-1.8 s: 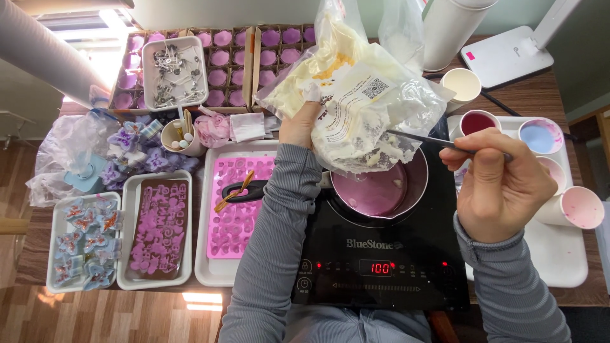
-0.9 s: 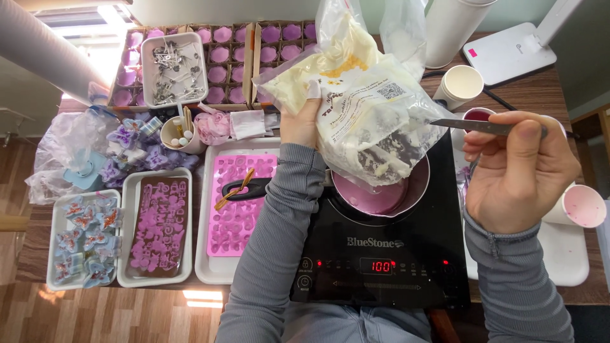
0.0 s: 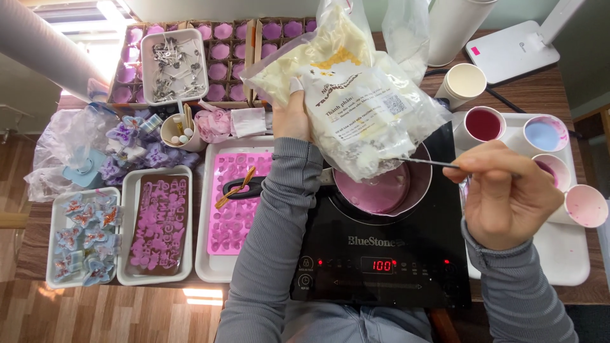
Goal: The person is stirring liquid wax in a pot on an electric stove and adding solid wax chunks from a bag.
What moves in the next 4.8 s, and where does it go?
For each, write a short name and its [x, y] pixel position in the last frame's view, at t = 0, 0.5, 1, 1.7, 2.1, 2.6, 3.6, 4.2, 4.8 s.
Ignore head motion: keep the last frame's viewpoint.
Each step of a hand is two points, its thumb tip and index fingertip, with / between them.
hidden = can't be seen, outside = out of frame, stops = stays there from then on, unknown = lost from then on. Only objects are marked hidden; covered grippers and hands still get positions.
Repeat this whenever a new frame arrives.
printed plastic bag of wax: [347, 93] [336, 92] [337, 89] [333, 90] [328, 88] [327, 90] [333, 91] [333, 89] [347, 97]
long metal spoon: [429, 162] [408, 174] [400, 183] [397, 184] [383, 179] [384, 172] [418, 180] [436, 180] [416, 164]
left hand: [294, 82]/[293, 71] [292, 78]/[286, 67] [292, 71]/[279, 54] [290, 70]/[264, 49] [284, 69]/[265, 48] [284, 70]/[272, 53] [289, 72]/[286, 56] [281, 74]/[281, 59] [304, 72]/[275, 39]
right hand: [496, 168]/[473, 163] [444, 187]/[440, 181] [459, 207]/[456, 196] [440, 207]/[435, 195] [422, 206]/[412, 192] [435, 198]/[429, 187] [459, 208]/[460, 204] [494, 217]/[492, 215] [469, 154]/[463, 158]

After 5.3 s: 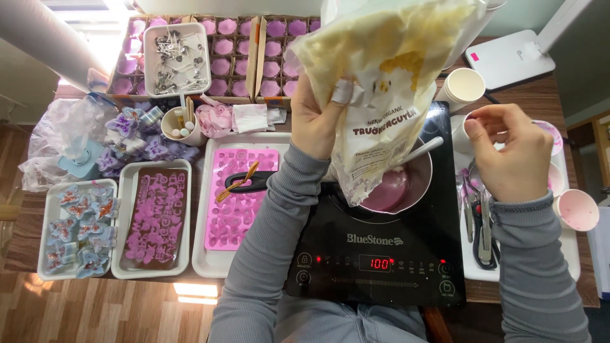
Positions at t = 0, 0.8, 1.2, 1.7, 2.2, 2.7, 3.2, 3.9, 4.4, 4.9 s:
printed plastic bag of wax: [383, 91] [401, 94] [404, 92] [406, 93] [410, 92] [406, 92] [411, 93] [409, 93] [407, 106] [407, 109]
left hand: [346, 84]/[336, 56] [357, 86]/[348, 58] [373, 93]/[363, 62] [374, 88]/[362, 55] [373, 88]/[363, 54] [369, 92]/[357, 54] [376, 86]/[365, 55] [375, 88]/[369, 67] [406, 84]/[399, 51] [399, 73]/[399, 58]
right hand: [468, 121]/[477, 119] [465, 71]/[463, 41] [465, 65]/[470, 41] [475, 66]/[482, 36] [506, 43]/[479, 42] [492, 50]/[483, 33] [482, 37]/[479, 41] [442, 61]/[457, 45] [437, 65]/[453, 56] [428, 59]/[433, 48]

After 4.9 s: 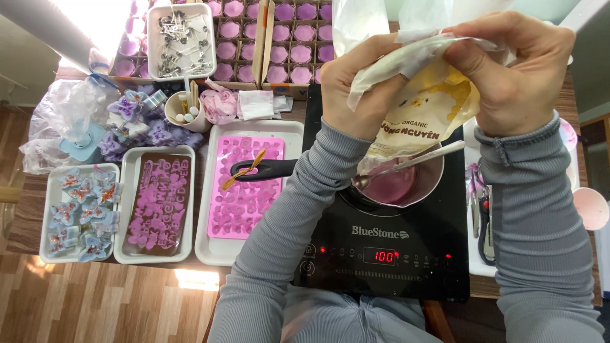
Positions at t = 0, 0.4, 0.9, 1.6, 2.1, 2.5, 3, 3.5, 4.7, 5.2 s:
printed plastic bag of wax: [422, 100] [423, 102] [421, 102] [417, 102] [414, 100] [409, 102] [409, 104] [408, 108] [412, 93] [412, 96]
left hand: [416, 62]/[416, 45] [407, 65]/[412, 50] [410, 65]/[414, 45] [416, 52]/[411, 47] [402, 38]/[405, 36] [395, 53]/[403, 29] [383, 56]/[378, 33] [382, 57]/[383, 49] [399, 41]/[393, 43] [410, 63]/[409, 48]
right hand: [448, 47]/[453, 36] [447, 52]/[454, 50] [448, 49]/[446, 41] [435, 37]/[448, 39] [447, 36]/[456, 37] [442, 32]/[450, 33] [449, 30]/[453, 32] [451, 34]/[457, 32] [426, 51]/[433, 40] [429, 49]/[444, 44]

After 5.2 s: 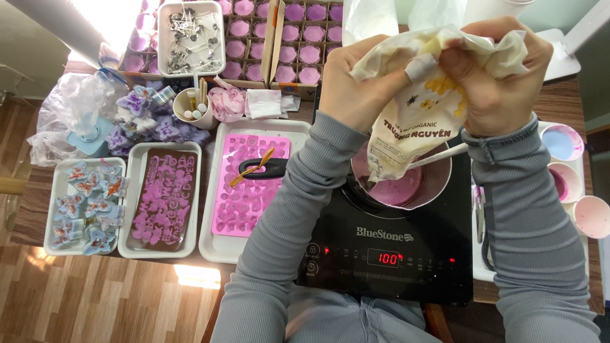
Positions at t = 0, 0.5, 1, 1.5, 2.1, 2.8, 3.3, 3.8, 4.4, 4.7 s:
printed plastic bag of wax: [423, 98] [426, 100] [429, 100] [433, 102] [438, 93] [468, 79] [465, 84] [500, 42] [503, 18] [478, 21]
left hand: [423, 66]/[422, 51] [404, 64]/[410, 44] [425, 78]/[423, 63] [421, 68]/[411, 58] [428, 60]/[412, 47] [399, 73]/[411, 51] [392, 99]/[412, 30] [415, 70]/[424, 20] [426, 26]/[427, 16] [426, 19]/[414, 29]
right hand: [442, 52]/[457, 47] [449, 49]/[458, 35] [457, 45]/[475, 30] [428, 99]/[434, 61] [430, 81]/[443, 50] [509, 44]/[489, 32] [511, 43]/[479, 35] [540, 43]/[476, 39] [511, 88]/[494, 49] [471, 78]/[478, 64]

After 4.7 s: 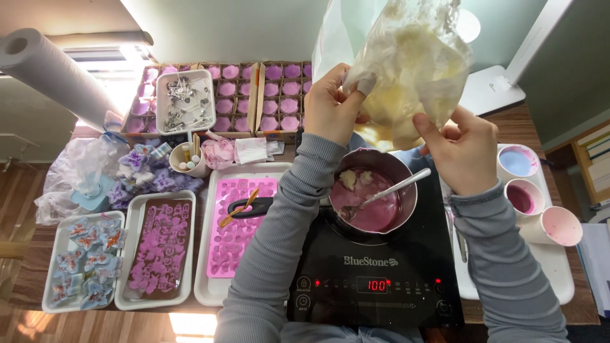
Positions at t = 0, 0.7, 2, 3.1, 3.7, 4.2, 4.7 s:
printed plastic bag of wax: [412, 76] [405, 57] [385, 62] [375, 69] [372, 59] [359, 78] [359, 78]
left hand: [372, 77]/[365, 84] [379, 41]/[359, 45] [365, 65]/[356, 29] [366, 102]/[356, 105] [365, 104]/[359, 93] [364, 165]/[371, 138] [328, 200]/[325, 170]
right hand: [415, 118]/[420, 107] [416, 113]/[416, 104] [384, 100]/[402, 85] [372, 110]/[391, 98] [373, 105]/[385, 82] [395, 159]/[396, 133] [432, 173]/[440, 166]

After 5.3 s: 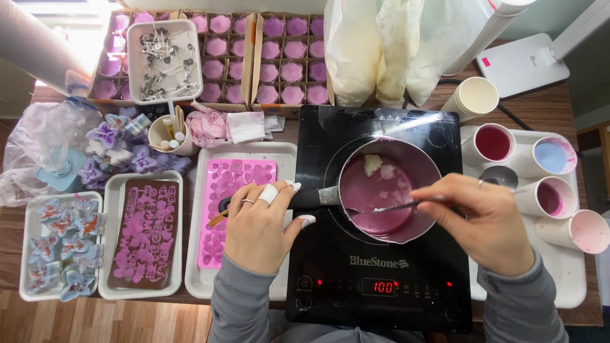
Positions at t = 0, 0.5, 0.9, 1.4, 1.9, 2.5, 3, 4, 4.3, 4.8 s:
long metal spoon: [393, 208] [385, 193] [417, 184] [389, 213] [403, 176] [418, 189] [388, 215] [414, 200] [379, 184] [377, 206]
left hand: [307, 218]/[292, 187] [310, 204]/[306, 177] [309, 205]/[306, 174] [307, 205]/[304, 175] [307, 205]/[304, 176] [307, 203]/[305, 174] [305, 205]/[303, 176] [308, 205]/[304, 177] [310, 203]/[306, 176] [316, 205]/[316, 186]
right hand: [424, 207]/[420, 192] [409, 203]/[405, 193] [436, 189]/[438, 182] [415, 223]/[414, 211] [426, 184]/[424, 175] [438, 192]/[436, 185] [417, 218]/[411, 206] [431, 204]/[430, 195] [399, 194]/[392, 181] [394, 238]/[388, 217]

